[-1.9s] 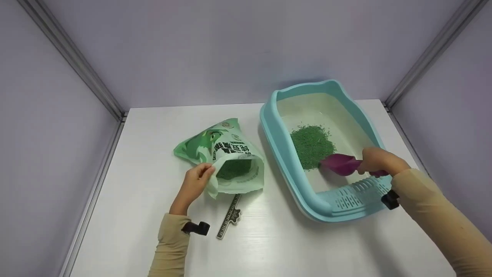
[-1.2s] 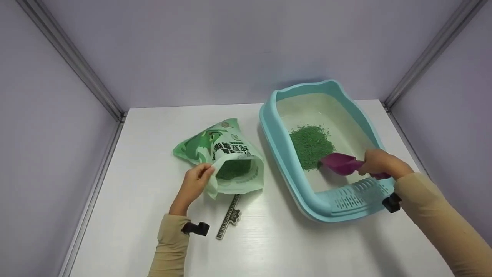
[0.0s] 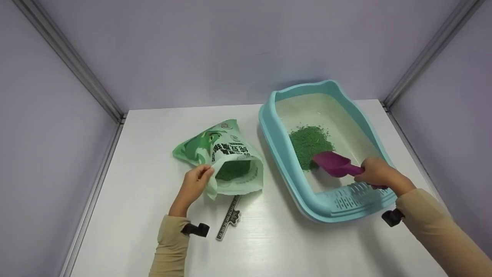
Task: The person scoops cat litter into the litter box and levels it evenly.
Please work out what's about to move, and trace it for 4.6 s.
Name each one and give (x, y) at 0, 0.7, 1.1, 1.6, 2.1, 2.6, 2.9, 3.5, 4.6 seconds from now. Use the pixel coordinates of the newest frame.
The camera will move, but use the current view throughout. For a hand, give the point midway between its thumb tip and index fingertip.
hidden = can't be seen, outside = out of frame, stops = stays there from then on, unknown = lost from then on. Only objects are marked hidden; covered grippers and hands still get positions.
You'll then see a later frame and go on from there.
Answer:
purple plastic scoop: (339, 165) (337, 167) (338, 168) (340, 166) (337, 162) (334, 160) (330, 160) (316, 164) (289, 178)
right hand: (356, 178) (355, 182) (358, 183) (360, 182) (360, 181) (359, 181) (356, 182) (345, 184) (319, 194)

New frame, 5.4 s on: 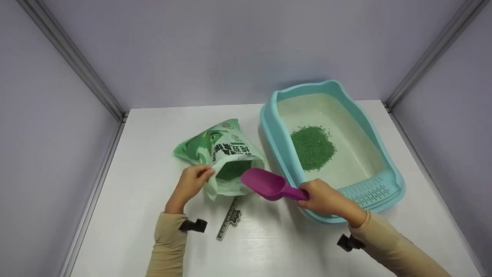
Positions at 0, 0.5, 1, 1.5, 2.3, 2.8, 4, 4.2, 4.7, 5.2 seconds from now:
purple plastic scoop: (272, 186) (266, 185) (262, 185) (257, 188) (260, 185) (258, 183) (249, 180) stops
right hand: (301, 201) (294, 200) (288, 200) (280, 199) (277, 193) (275, 192) (262, 193) (262, 193) (260, 193) (258, 192)

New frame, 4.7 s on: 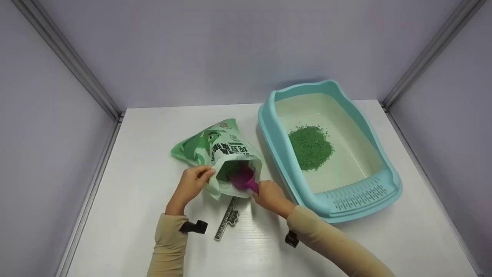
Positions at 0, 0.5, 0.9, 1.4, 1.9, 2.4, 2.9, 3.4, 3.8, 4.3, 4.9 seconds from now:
purple plastic scoop: (245, 178) (245, 178) (245, 179) (246, 183) (248, 183) (246, 185) (247, 186) (247, 187) (249, 188) stops
right hand: (258, 193) (256, 193) (257, 195) (262, 202) (265, 203) (265, 204) (268, 207) (271, 210) (273, 210) stops

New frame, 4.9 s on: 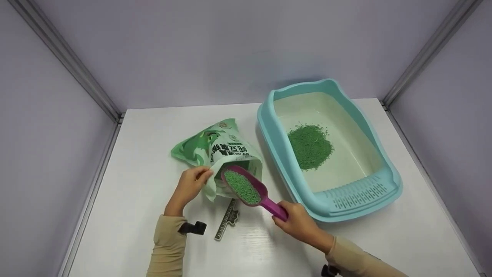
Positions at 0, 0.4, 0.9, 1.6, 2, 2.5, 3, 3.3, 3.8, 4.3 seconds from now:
purple plastic scoop: (251, 190) (250, 190) (253, 187) (259, 186) (263, 183) (272, 178) (279, 174) (285, 171) (294, 167) (304, 164)
right hand: (275, 212) (276, 212) (280, 211) (288, 208) (292, 206) (300, 203) (306, 199) (310, 197) (318, 194) (327, 192)

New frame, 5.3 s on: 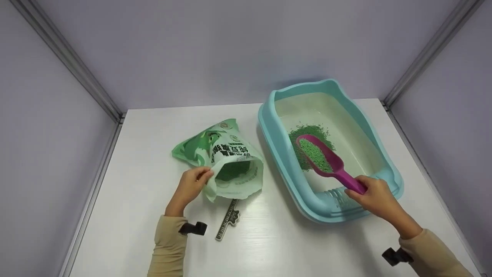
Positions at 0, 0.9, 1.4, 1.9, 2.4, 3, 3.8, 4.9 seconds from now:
purple plastic scoop: (326, 160) (333, 160) (337, 160) (336, 163) (336, 164) (338, 167) (360, 162) (358, 161)
right hand: (348, 186) (356, 183) (362, 180) (363, 178) (364, 176) (367, 174) (391, 170) (391, 170)

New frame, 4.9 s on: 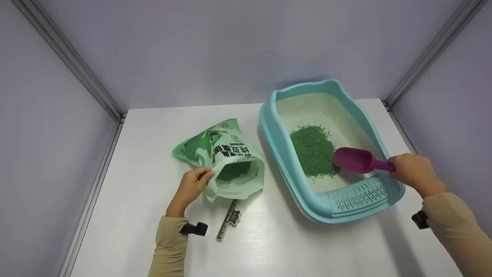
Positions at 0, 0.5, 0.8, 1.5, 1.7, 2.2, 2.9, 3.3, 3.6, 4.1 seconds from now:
purple plastic scoop: (360, 162) (353, 162) (348, 164) (339, 164) (337, 163) (335, 160) (327, 157) (318, 162) (309, 166) (296, 175)
right hand: (393, 171) (383, 173) (376, 175) (368, 177) (366, 177) (366, 176) (361, 177) (349, 180) (341, 183) (327, 190)

